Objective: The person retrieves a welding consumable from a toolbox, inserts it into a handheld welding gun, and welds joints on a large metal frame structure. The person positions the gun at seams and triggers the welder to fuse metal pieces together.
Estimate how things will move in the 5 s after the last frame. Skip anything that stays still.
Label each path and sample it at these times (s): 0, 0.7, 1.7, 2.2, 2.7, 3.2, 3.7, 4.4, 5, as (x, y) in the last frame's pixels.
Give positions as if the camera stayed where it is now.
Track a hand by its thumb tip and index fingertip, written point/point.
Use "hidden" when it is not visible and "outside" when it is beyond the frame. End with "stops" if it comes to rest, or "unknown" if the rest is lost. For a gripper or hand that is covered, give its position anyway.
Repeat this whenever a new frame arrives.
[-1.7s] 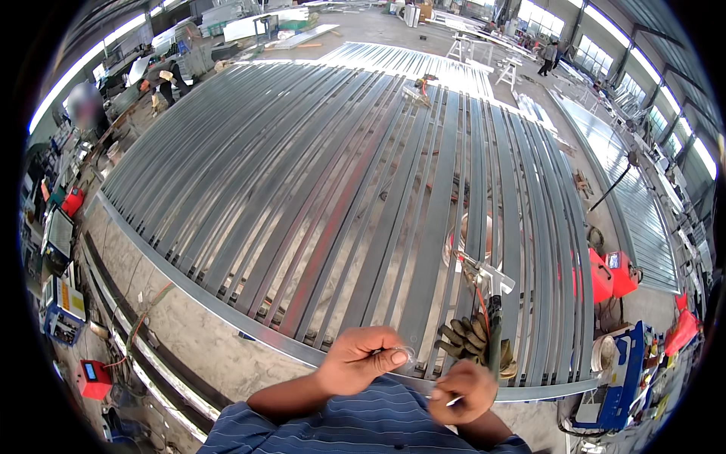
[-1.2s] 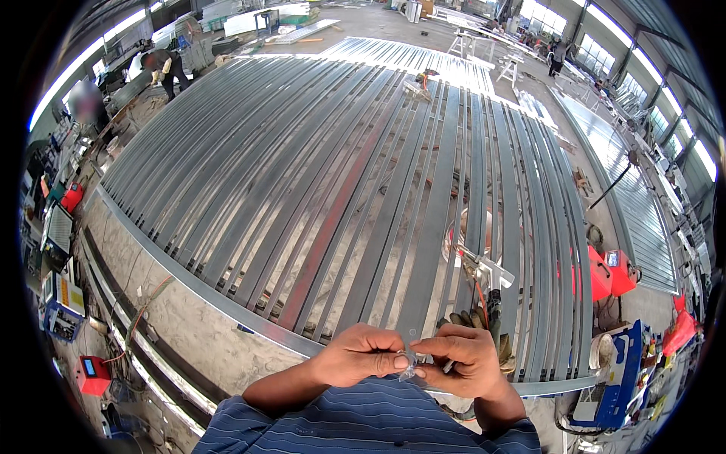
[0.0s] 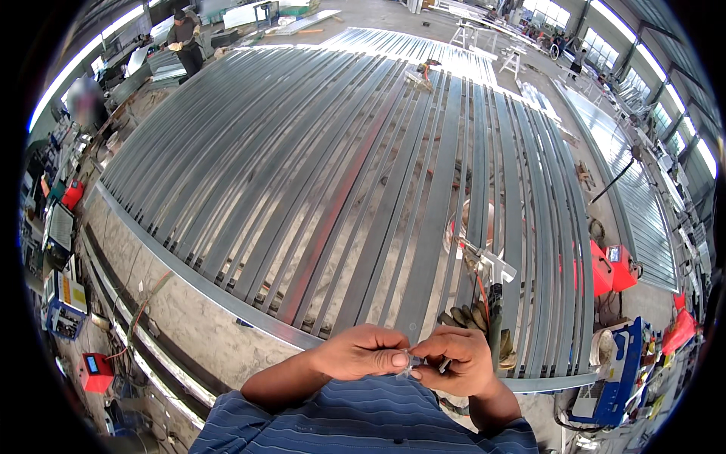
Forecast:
square metal lens holder: (444, 365) (449, 353) (446, 360) (446, 363) (443, 366) (432, 377) (435, 377) (458, 364) (442, 340)
small clear plastic wrapper: (408, 363) (414, 337) (414, 354) (416, 361) (414, 357) (406, 357) (411, 357) (400, 335) (360, 291)
left hand: (406, 356)/(402, 370) (409, 354)/(410, 347) (404, 357)/(404, 355) (407, 365)/(404, 363) (408, 364)/(403, 358) (406, 361)/(404, 348) (400, 355)/(398, 351) (387, 338)/(382, 333) (422, 359)/(421, 344)
right hand: (411, 373)/(412, 352) (417, 350)/(426, 335) (411, 365)/(418, 344) (411, 372)/(418, 352) (411, 366)/(420, 350) (413, 362)/(416, 351) (414, 361)/(419, 352) (422, 359)/(439, 345) (451, 319)/(441, 317)

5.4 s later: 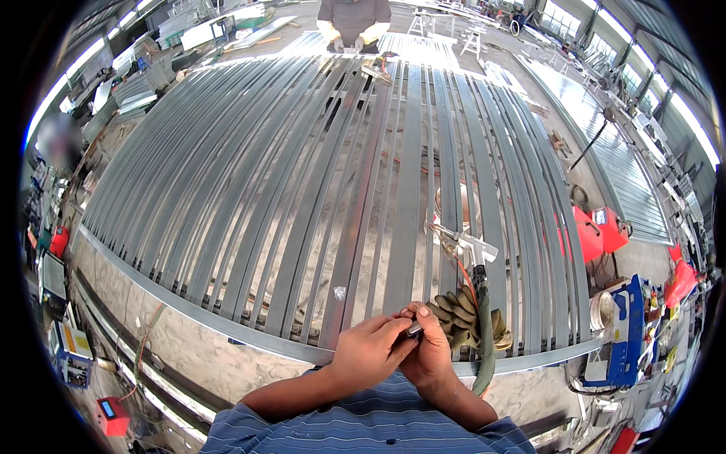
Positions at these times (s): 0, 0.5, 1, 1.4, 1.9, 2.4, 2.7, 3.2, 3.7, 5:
square metal lens holder: (414, 330) (404, 326) (391, 340) (372, 341) (370, 347) (379, 363) (379, 364) (379, 367) (379, 365) (378, 357)
small round glass lens: hidden hidden hidden hidden (416, 332) (382, 356) (381, 360) (381, 364) (379, 363) (379, 355)
left hand: (413, 343)/(409, 324) (402, 329)/(399, 325) (389, 335)/(396, 337) (382, 354)/(388, 334) (372, 359)/(367, 343) (375, 373)/(388, 357) (373, 375)/(388, 359) (371, 379)/(387, 363) (371, 377)/(387, 358) (374, 377)/(379, 338)
right hand: (423, 309)/(412, 309) (425, 311)/(414, 310) (435, 306)/(424, 306) (438, 308)/(429, 310) (414, 343)/(416, 326) (387, 368)/(380, 351) (388, 368)/(380, 351) (387, 372)/(378, 353) (388, 376)/(380, 354) (382, 375)/(387, 342)

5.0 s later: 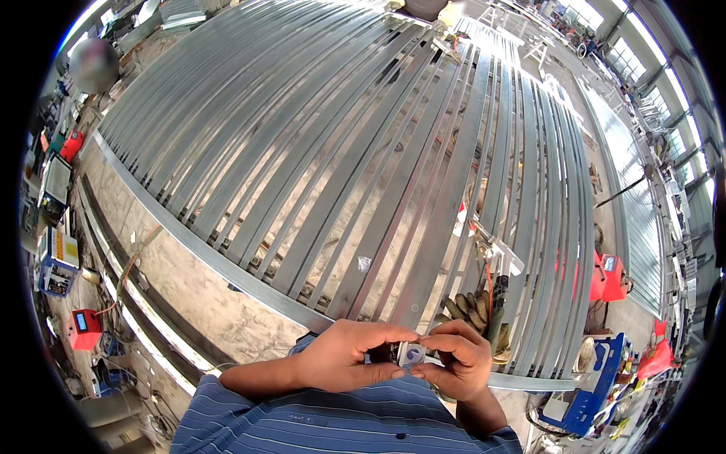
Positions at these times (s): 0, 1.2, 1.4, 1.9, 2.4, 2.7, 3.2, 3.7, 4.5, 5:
square metal lens holder: (410, 354) (390, 337) (393, 339) (397, 341) (405, 345) (401, 342) (402, 344) (400, 346) (403, 352) (404, 357)
small white sealing ring: hidden hidden (456, 342) (450, 339) (415, 343) (412, 339) (408, 342) (407, 347) (410, 353) (412, 358)
small round glass lens: (413, 354) (392, 337) (395, 340) (399, 342) hidden hidden hidden hidden hidden hidden
left hand: (401, 375)/(417, 335) (383, 358)/(393, 321) (389, 360)/(398, 324) (388, 359)/(401, 326) (400, 363)/(411, 328) (400, 363)/(408, 327) (400, 363)/(408, 325) (399, 366)/(408, 330) (397, 373)/(411, 331) (399, 378)/(412, 338)
right hand: (405, 373)/(421, 341) (458, 329)/(457, 307) (449, 345)/(445, 321) (445, 346)/(444, 324) (418, 351)/(422, 343) (418, 351)/(415, 341) (417, 353)/(417, 336) (409, 358)/(414, 338) (412, 364)/(416, 343) (419, 363)/(421, 348)

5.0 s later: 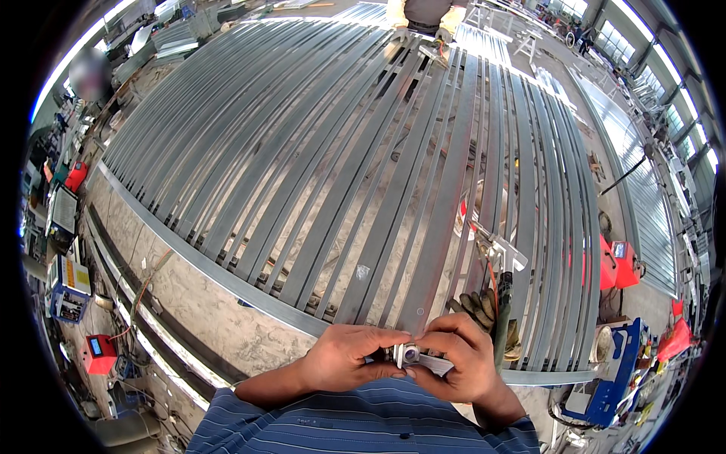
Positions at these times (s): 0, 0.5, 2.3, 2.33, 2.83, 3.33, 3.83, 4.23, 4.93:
silver handheld welding gun: (507, 252) (507, 252) (528, 259) (529, 262) (493, 345) (481, 361) (480, 362) (480, 362) (472, 362)
square metal lens holder: (403, 355) (400, 356) (429, 303) (433, 301) (466, 316) (465, 338) hidden hidden hidden
left hand: (401, 376)/(410, 336) (401, 378)/(412, 338) (428, 324)/(430, 286) (432, 322)/(435, 284) (453, 336)/(475, 302) (446, 349)/(477, 327) (450, 352)/(476, 331) (448, 351)/(471, 333) (437, 354)/(463, 333)
right hand: (418, 360)/(418, 344) (417, 363)/(417, 348) (499, 288)/(516, 276) (499, 293)/(516, 280) (464, 358)/(480, 343) (454, 367)/(468, 347) (454, 367)/(467, 345) (454, 367)/(468, 345) (449, 371)/(462, 348)

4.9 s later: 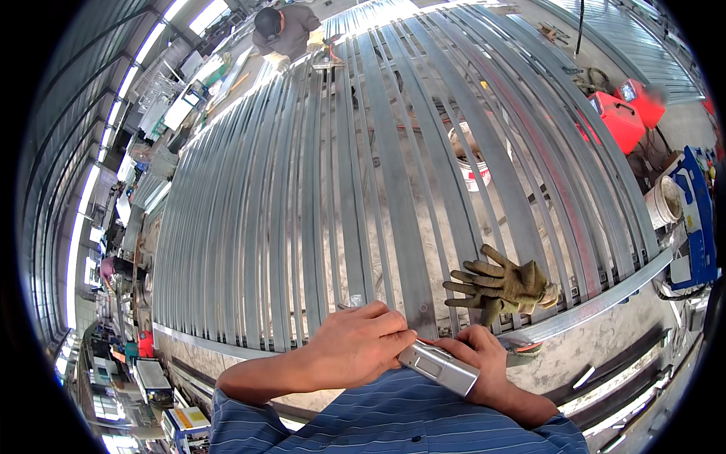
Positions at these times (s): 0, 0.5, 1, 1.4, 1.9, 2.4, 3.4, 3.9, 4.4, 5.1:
silver handheld welding gun: (432, 363) (432, 357) (437, 347) (437, 348) (435, 351) (438, 350) stops
left hand: (395, 364)/(413, 336) (391, 359)/(385, 341) (401, 348)/(392, 337) (403, 343)/(389, 339) (400, 348)/(390, 338) (406, 349)/(394, 339) (409, 351)/(396, 342) (406, 351)/(396, 340) (408, 352)/(396, 344) (403, 352)/(390, 332)

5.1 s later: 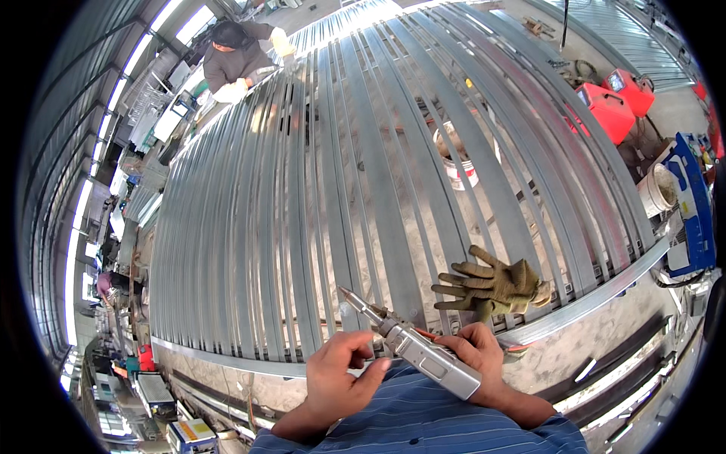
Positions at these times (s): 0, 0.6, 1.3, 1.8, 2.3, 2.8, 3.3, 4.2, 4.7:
silver handheld welding gun: (429, 358) (547, 336) (473, 426) (476, 425) (508, 438) (518, 432) (507, 443) (545, 442) (504, 416)
left hand: (387, 360)/(373, 340) (500, 391)/(502, 330) (422, 437)/(462, 427) (428, 435)/(474, 418) (447, 440)/(501, 410) (453, 430)/(507, 402) outside/(497, 428) (472, 429)/(506, 410) (459, 423)/(494, 394)
right hand: (438, 364)/(441, 340) (496, 359)/(520, 350) outside outside outside outside outside outside/(590, 442) unknown

